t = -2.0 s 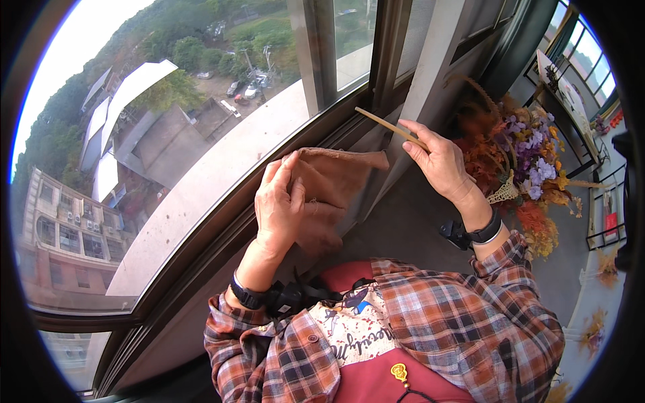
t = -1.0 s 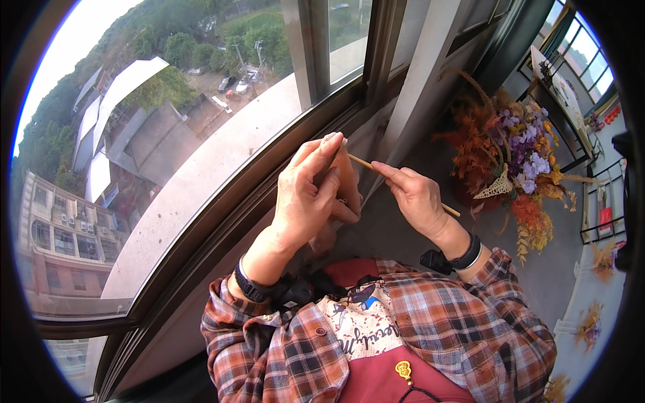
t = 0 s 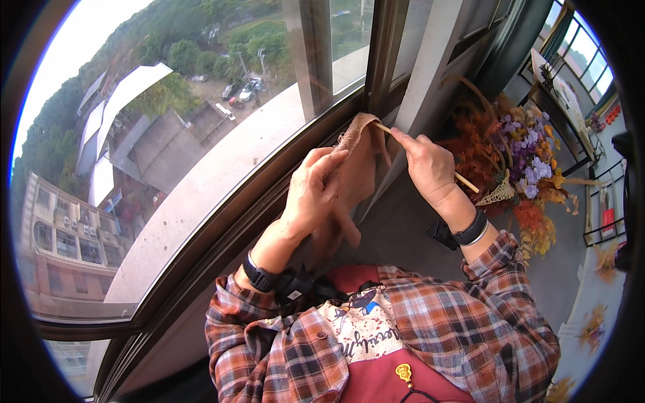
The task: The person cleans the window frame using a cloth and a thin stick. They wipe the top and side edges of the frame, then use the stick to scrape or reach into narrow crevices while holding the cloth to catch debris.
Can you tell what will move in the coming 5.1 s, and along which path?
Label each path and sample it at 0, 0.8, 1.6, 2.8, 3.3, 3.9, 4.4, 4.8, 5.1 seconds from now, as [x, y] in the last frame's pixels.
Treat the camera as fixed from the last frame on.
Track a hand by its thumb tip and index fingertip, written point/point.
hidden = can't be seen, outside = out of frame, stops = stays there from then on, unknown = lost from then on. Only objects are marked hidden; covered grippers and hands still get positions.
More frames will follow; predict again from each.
brown cleaning cloth: [353, 179] [364, 167] [362, 181] [316, 228] [277, 254] [231, 298] [250, 316] [206, 323] [210, 291]
thin wooden stick: [421, 153] [434, 113] [438, 102] [378, 142] [325, 186] [235, 254] [296, 266] [344, 217] [424, 127]
left hand: [332, 178]/[344, 155] [339, 218]/[349, 201] [326, 245]/[336, 231] [271, 310]/[274, 295] [249, 329]/[248, 320] [245, 330]/[238, 322] [227, 322]/[218, 314] [175, 327]/[169, 321] [166, 278]/[165, 271]
right hand: [410, 146]/[394, 131] [412, 117]/[400, 117] [413, 116]/[407, 114] [360, 158]/[346, 159] [312, 197]/[284, 209] [231, 296]/[217, 289] [300, 291]/[281, 295] [342, 224]/[323, 220] [410, 129]/[397, 117]

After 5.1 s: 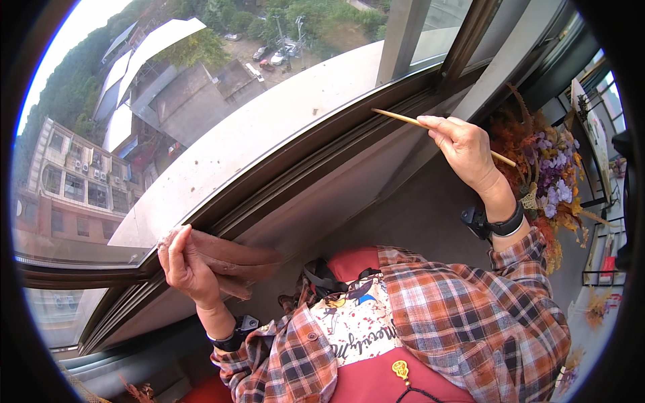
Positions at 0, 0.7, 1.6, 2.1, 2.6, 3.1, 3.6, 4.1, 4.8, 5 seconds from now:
brown cleaning cloth: [227, 260] [241, 262] [214, 295] [160, 323] [176, 322] [174, 322] [137, 326] [135, 335] [153, 305] [152, 305]
thin wooden stick: [445, 133] [486, 125] [376, 140] [321, 144] [343, 139] [305, 148] [292, 156] [194, 254] [171, 257] [154, 256]
left hand: [185, 241]/[186, 234] [189, 252]/[189, 245] [178, 296]/[177, 291] [126, 316]/[113, 313] [125, 300]/[118, 290] [116, 288]/[114, 282] [110, 315]/[98, 305] [106, 323]/[93, 312] [129, 272]/[125, 272] [126, 275]/[129, 281]
right hand: [433, 134]/[423, 121] [461, 117]/[459, 113] [372, 144]/[361, 134] [320, 149]/[310, 142] [342, 141]/[335, 135] [304, 150]/[297, 140] [302, 163]/[291, 149] [200, 258]/[184, 250] [186, 255]/[150, 262] [171, 258]/[136, 262]

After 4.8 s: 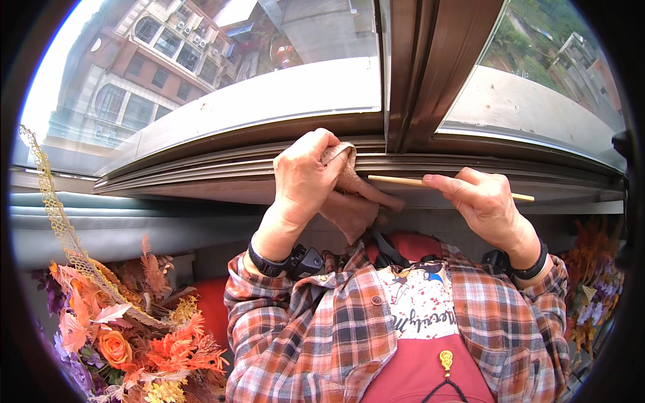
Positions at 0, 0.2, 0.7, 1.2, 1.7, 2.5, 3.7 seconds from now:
brown cleaning cloth: [351, 196] [348, 195] [346, 193] [364, 183] [364, 178] [247, 188] [195, 198]
thin wooden stick: [450, 187] [442, 178] [442, 180] [463, 170] [470, 157] [298, 143] [340, 138]
left hand: [341, 148]/[333, 143] [333, 147]/[327, 153] [346, 158]/[345, 159] [360, 141]/[349, 137] [353, 136]/[345, 131] [212, 164]/[205, 162] [164, 144]/[167, 148]
right hand: [452, 192]/[429, 176] [445, 187]/[421, 167] [438, 183]/[410, 165] [459, 175]/[433, 152] [443, 170]/[426, 144] [252, 167]/[249, 153] [394, 165]/[378, 138]

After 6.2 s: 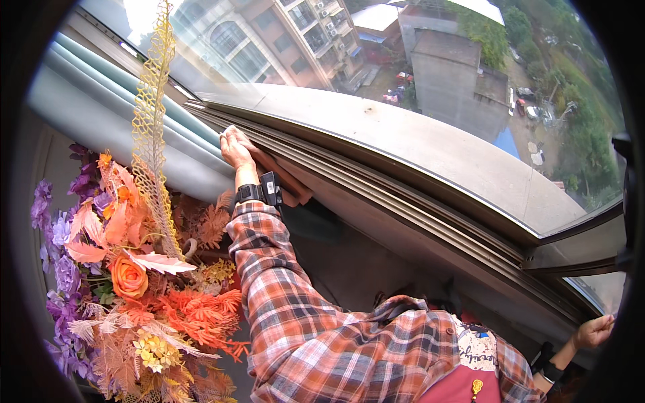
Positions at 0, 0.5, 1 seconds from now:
brown cleaning cloth: [277, 173] [283, 185] [290, 184]
left hand: [227, 131]/[233, 127] [244, 123]/[244, 125] [284, 135]/[281, 139]

